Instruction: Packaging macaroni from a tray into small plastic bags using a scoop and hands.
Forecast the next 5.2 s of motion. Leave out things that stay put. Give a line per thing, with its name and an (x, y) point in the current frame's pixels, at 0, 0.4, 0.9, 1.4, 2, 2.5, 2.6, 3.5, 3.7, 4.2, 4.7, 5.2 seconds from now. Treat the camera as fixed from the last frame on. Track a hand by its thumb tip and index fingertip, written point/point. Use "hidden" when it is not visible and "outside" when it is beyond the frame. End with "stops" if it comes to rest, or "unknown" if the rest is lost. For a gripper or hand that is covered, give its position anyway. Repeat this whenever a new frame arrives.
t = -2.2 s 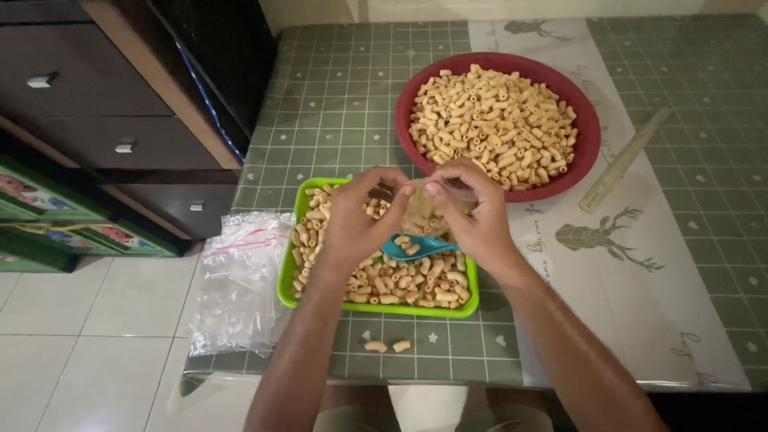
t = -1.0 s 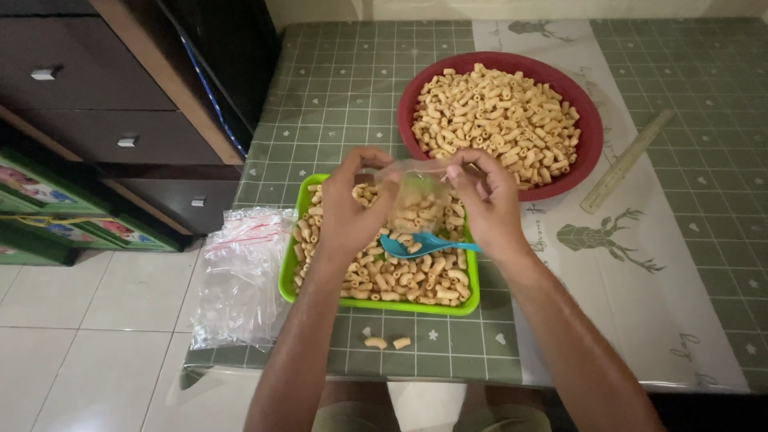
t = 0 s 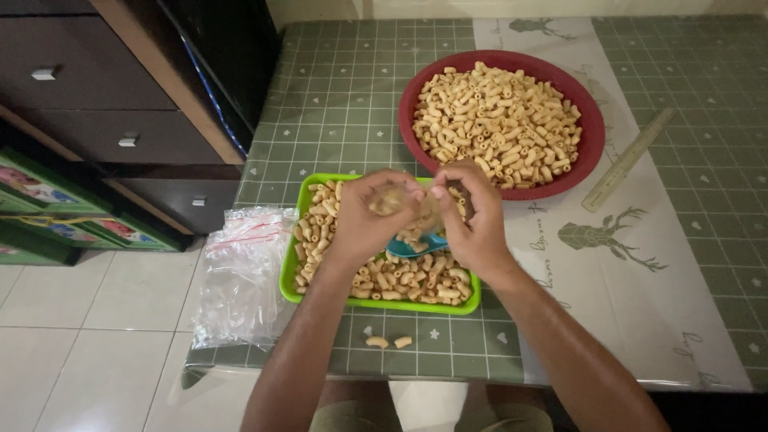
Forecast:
small clear bag of macaroni: (414, 212) (424, 212) (435, 202) (441, 193) (418, 189) (363, 142) (371, 144) stops
small clear zip bag: hidden hidden hidden hidden hidden hidden hidden (253, 253) (294, 221) (388, 189) (395, 202) (402, 207)
left hand: (423, 199)/(422, 185) (417, 196)/(418, 182) (404, 192)/(413, 175) (403, 180)/(405, 174) (379, 163)/(382, 162) (335, 106)/(313, 90) (327, 123)/(308, 101) (264, 244)/(231, 220) (310, 207)/(299, 163) (400, 206)/(389, 134) (403, 230)/(409, 150) (405, 239)/(419, 168)
right hand: (438, 181)/(433, 183) (451, 175)/(446, 176) (472, 162)/(466, 165) (484, 155)/(479, 157) (485, 150)/(484, 145) (481, 151)/(482, 141) (480, 153)/(481, 140) (440, 176)/(441, 159) (436, 217)/(433, 196) (421, 202)/(415, 185) (405, 215)/(403, 193) (398, 235)/(403, 194)

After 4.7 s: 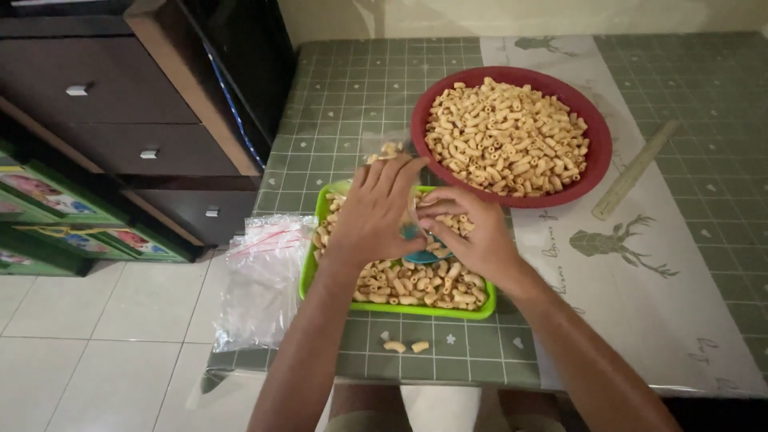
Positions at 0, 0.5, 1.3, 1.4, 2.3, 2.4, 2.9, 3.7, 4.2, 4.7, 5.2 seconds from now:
small clear zip bag: (412, 209) (419, 213) (418, 213) (417, 211) (420, 206) (421, 207) (412, 201) (393, 181) (398, 195) (395, 193) (383, 174)
blue plastic scoop: (420, 250) (420, 250) (420, 250) (420, 250) (420, 250) (420, 250) (420, 250) (433, 242) (446, 193) (416, 170) (440, 169)
left hand: (419, 237)/(425, 159) (420, 246)/(435, 176) (420, 225)/(432, 166) (420, 224)/(431, 166) (421, 226)/(437, 160) (425, 221)/(438, 159) (425, 206)/(420, 157) (409, 191)/(390, 150) (413, 217)/(392, 168) (421, 203)/(383, 184) (403, 189)/(371, 165)
right hand: (422, 221)/(420, 200) (416, 240)/(421, 200) (435, 211)/(426, 207) (433, 206)/(425, 196) (433, 208)/(428, 201) (437, 206)/(427, 202) (443, 196)/(441, 160) (474, 239)/(459, 223) (485, 195)/(483, 191) (465, 194)/(454, 176) (480, 188)/(470, 173)

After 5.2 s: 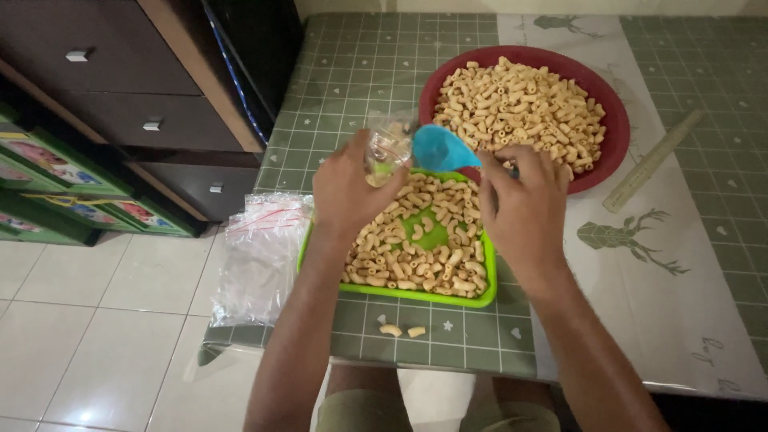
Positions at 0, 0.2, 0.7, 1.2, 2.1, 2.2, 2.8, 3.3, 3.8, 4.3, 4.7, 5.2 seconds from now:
small clear zip bag: (388, 154) (385, 152) (389, 154) (393, 162) (396, 164) (397, 165) (399, 166) (385, 149) (393, 153) (401, 165) (408, 174) (404, 167)
blue plastic scoop: (448, 151) (437, 175) (438, 183) (445, 171) (449, 171) (449, 160) (428, 144) (426, 188) (431, 192) (448, 158) (441, 146) (446, 137)
left hand: (408, 171)/(376, 144) (404, 166)/(369, 140) (411, 171)/(374, 140) (415, 178)/(379, 149) (410, 181)/(380, 148) (411, 185)/(382, 151) (419, 179)/(387, 151) (403, 161)/(366, 131) (410, 168)/(375, 136) (417, 183)/(388, 152) (429, 192)/(399, 162) (427, 185)/(398, 147)
right hand: (488, 172)/(479, 157) (472, 184)/(465, 176) (469, 190)/(466, 184) (480, 184)/(476, 174) (485, 181)/(477, 173) (491, 174)/(482, 164) (482, 174)/(466, 157) (459, 194)/(459, 190) (462, 189)/(464, 189) (485, 166)/(486, 163) (485, 164)/(481, 153) (489, 160)/(486, 144)

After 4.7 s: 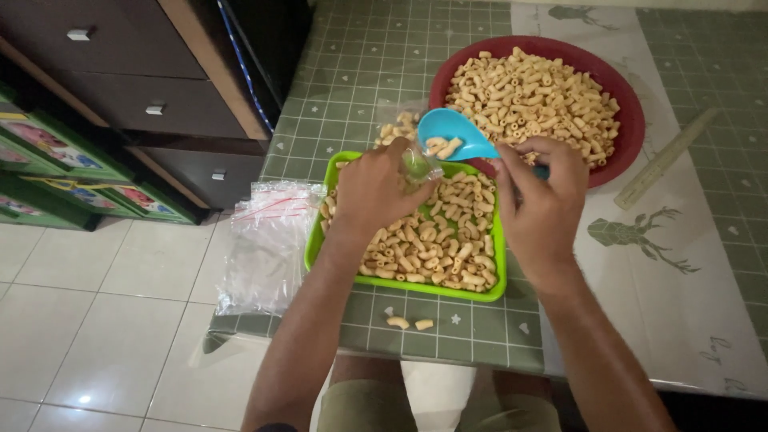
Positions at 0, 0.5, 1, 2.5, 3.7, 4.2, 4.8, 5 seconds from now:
small clear zip bag: (419, 166) (416, 158) (394, 136) (419, 163) (407, 145) (409, 152) (417, 160) (418, 163)
blue plastic scoop: (458, 137) (465, 128) (430, 190) (468, 133) (440, 197) (457, 168) (467, 132) (463, 133)
left hand: (440, 184)/(410, 153) (439, 177)/(410, 138) (415, 147)/(380, 115) (431, 186)/(410, 150) (420, 161)/(399, 128) (432, 166)/(403, 134) (438, 178)/(414, 144) (442, 178)/(417, 147)
right hand: (501, 157)/(498, 146) (506, 153)/(504, 136) (466, 192)/(465, 190) (511, 152)/(508, 143) (470, 196)/(471, 195) (493, 170)/(491, 168) (509, 153)/(506, 139) (507, 153)/(504, 140)

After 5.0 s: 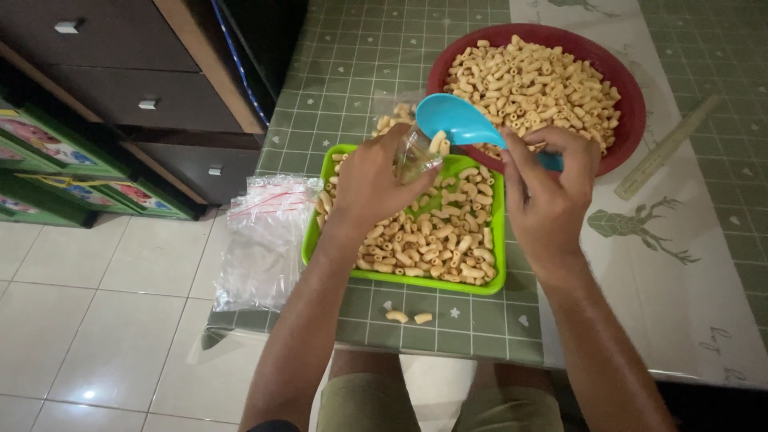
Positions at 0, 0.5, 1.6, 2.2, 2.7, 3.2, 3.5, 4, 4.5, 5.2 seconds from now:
small clear zip bag: (415, 155) (412, 145) (407, 147) (420, 158) (362, 120) (356, 116) (383, 126) (402, 138) (403, 137) (413, 143)
blue plastic scoop: (460, 124) (474, 121) (464, 143) (467, 123) (448, 141) (409, 198) (446, 163) (441, 171) (431, 189) (475, 129)
left hand: (440, 170)/(413, 139) (436, 164)/(411, 132) (430, 160)/(406, 133) (443, 177)/(421, 149) (380, 118)/(375, 93) (375, 117)/(365, 88) (404, 133)/(388, 103) (423, 151)/(402, 125) (427, 151)/(404, 124) (436, 162)/(412, 131)
right hand: (505, 144)/(502, 130) (515, 140)/(509, 133) (506, 153)/(501, 146) (510, 147)/(504, 134) (488, 164)/(488, 160) (455, 208)/(439, 190) (482, 168)/(488, 173) (472, 174)/(468, 174) (464, 186)/(464, 197) (517, 150)/(509, 138)

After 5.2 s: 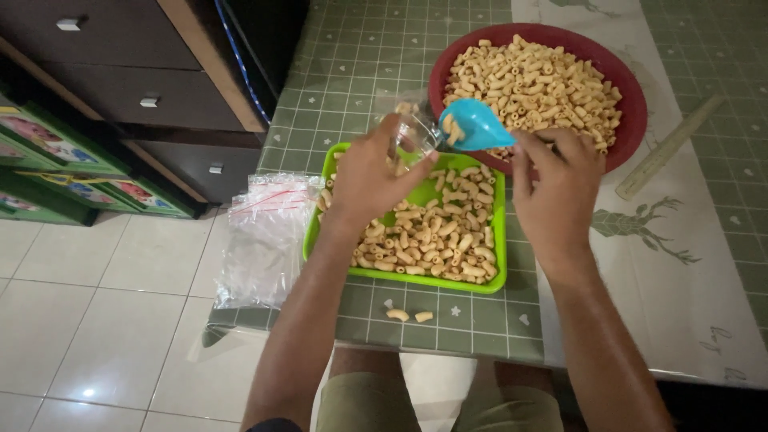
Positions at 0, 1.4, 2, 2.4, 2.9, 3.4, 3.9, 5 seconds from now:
small clear zip bag: (415, 140) (404, 134) (407, 135) (408, 135) (409, 135) (421, 151) (422, 149) (389, 127)
blue plastic scoop: (478, 127) (447, 170) (440, 185) (435, 188) (449, 174) (490, 112) (477, 116) (430, 171)
left hand: (439, 159)/(415, 128) (434, 140)/(411, 124) (436, 146)/(414, 128) (436, 146)/(416, 128) (437, 147)/(415, 130) (448, 165)/(419, 125) (444, 160)/(432, 137) (414, 128)/(394, 110)
right hand: (520, 148)/(512, 136) (482, 174)/(482, 179) (477, 182)/(476, 189) (467, 185)/(463, 185) (485, 172)/(474, 167) (538, 134)/(527, 119) (530, 142)/(511, 129) (463, 181)/(456, 172)

